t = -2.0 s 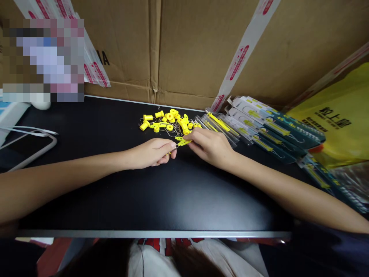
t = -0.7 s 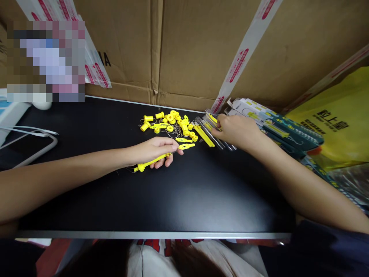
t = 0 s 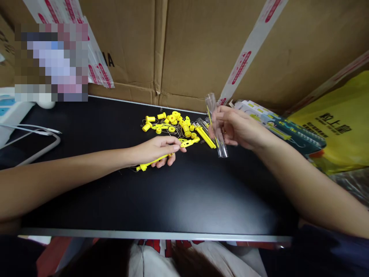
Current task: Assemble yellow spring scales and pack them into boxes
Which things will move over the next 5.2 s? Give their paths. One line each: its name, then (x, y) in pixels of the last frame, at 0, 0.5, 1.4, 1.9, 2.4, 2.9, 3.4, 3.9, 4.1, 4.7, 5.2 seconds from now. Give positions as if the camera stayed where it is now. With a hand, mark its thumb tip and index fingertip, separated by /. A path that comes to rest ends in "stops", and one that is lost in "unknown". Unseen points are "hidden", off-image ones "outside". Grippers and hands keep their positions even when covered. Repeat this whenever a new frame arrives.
yellow scale rod with spring: (167, 155) (168, 154) (173, 151) (183, 145) (194, 140) (208, 127) (210, 126) (215, 126) (216, 128) (216, 130) (219, 135)
clear plastic tube: (217, 125) (213, 125) (205, 125) (215, 130) (227, 122) (243, 104) (241, 104) (226, 119) (220, 126) (217, 130) (218, 134)
left hand: (181, 148)/(184, 153) (181, 146)/(184, 151) (172, 154)/(180, 143) (181, 152)/(185, 128) (184, 147)/(183, 143) (183, 154)/(179, 157) (182, 150)/(181, 158) (180, 152)/(177, 158) (179, 151)/(175, 156) (178, 152)/(174, 158) (177, 154)/(172, 158)

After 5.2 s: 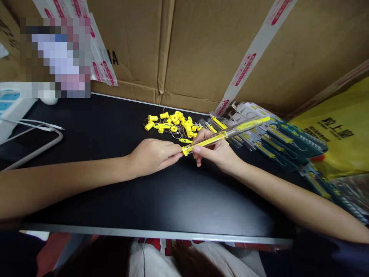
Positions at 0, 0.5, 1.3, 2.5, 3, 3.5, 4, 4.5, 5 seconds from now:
yellow scale rod with spring: (223, 135) (227, 141) (222, 144) (213, 147) (208, 144) (205, 147) (182, 112) (177, 123) (178, 129)
clear plastic tube: (223, 135) (227, 141) (222, 144) (213, 147) (208, 144) (205, 147) (179, 113) (175, 124) (176, 129)
left hand: (179, 154)/(174, 158) (179, 154)/(174, 157) (178, 156)/(174, 159) (189, 170)/(177, 164) (186, 158)/(175, 155) (187, 157)/(176, 160) (164, 120)/(157, 133) (153, 127)/(149, 141) (155, 130)/(150, 142)
right hand: (191, 149)/(199, 147) (191, 157)/(199, 149) (189, 156)/(195, 152) (185, 164)/(186, 158) (201, 137)/(200, 146) (195, 143)/(194, 148) (197, 131)/(195, 127) (203, 131)/(200, 131) (206, 139)/(205, 140)

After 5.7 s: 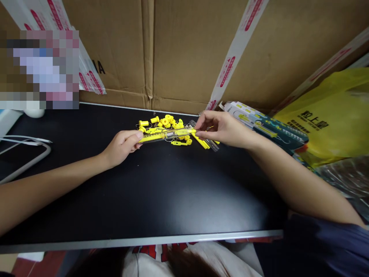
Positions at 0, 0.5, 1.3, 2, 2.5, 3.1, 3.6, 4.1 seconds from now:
left hand: (143, 136)/(137, 148) (146, 138)/(139, 149) (144, 136)/(143, 148) (142, 126)/(141, 145) (143, 126)/(142, 146) (141, 125)/(141, 144) stops
right hand: (194, 137)/(199, 131) (190, 143)/(197, 134) (190, 135)/(195, 131) (190, 129)/(186, 128) (184, 138)/(181, 137) (189, 129)/(187, 130) (177, 134)/(178, 130) (197, 120)/(197, 120)

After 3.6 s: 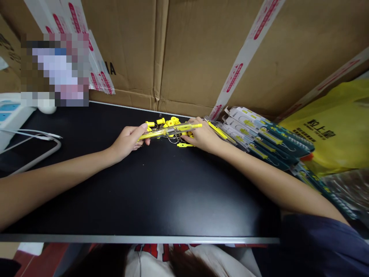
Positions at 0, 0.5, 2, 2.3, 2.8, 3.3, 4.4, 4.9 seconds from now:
yellow end cap: hidden (206, 126) (195, 137) (199, 132) (196, 129) (195, 130) (194, 136) (192, 134)
right hand: (182, 135)/(183, 132) (204, 123)/(204, 123) (194, 130)/(192, 132) (200, 123)/(196, 128) (196, 129)/(199, 125) (195, 135)/(199, 127) (190, 141)/(191, 133) (196, 130)/(199, 130)

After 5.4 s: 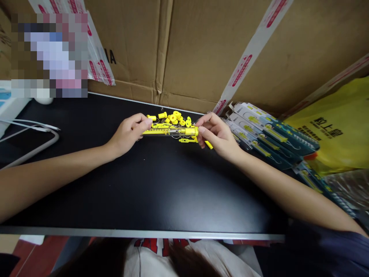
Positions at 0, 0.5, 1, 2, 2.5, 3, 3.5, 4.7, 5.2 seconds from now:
yellow end cap: (193, 132) (198, 130) (202, 129) (195, 128) stops
left hand: (151, 122)/(149, 130) (158, 132)/(142, 140) (157, 131)/(143, 140) (156, 130)/(141, 139) (157, 130)/(142, 140) (156, 129)/(141, 139) stops
right hand: (199, 128)/(200, 128) (203, 121)/(201, 122) (200, 142)/(198, 141) (204, 132)/(207, 126) (204, 127)/(206, 124) (203, 130)/(206, 125) (202, 123)/(204, 134) (203, 122)/(202, 141) (204, 122)/(204, 139)

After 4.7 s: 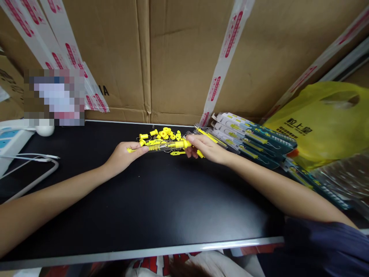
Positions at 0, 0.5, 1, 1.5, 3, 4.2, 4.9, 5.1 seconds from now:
right hand: (187, 137)/(190, 153) (188, 137)/(191, 151) (186, 141)/(189, 144) (186, 143)/(190, 141) (187, 142)/(190, 145) (188, 138)/(193, 157) (187, 144)/(190, 150) (186, 141)/(191, 154)

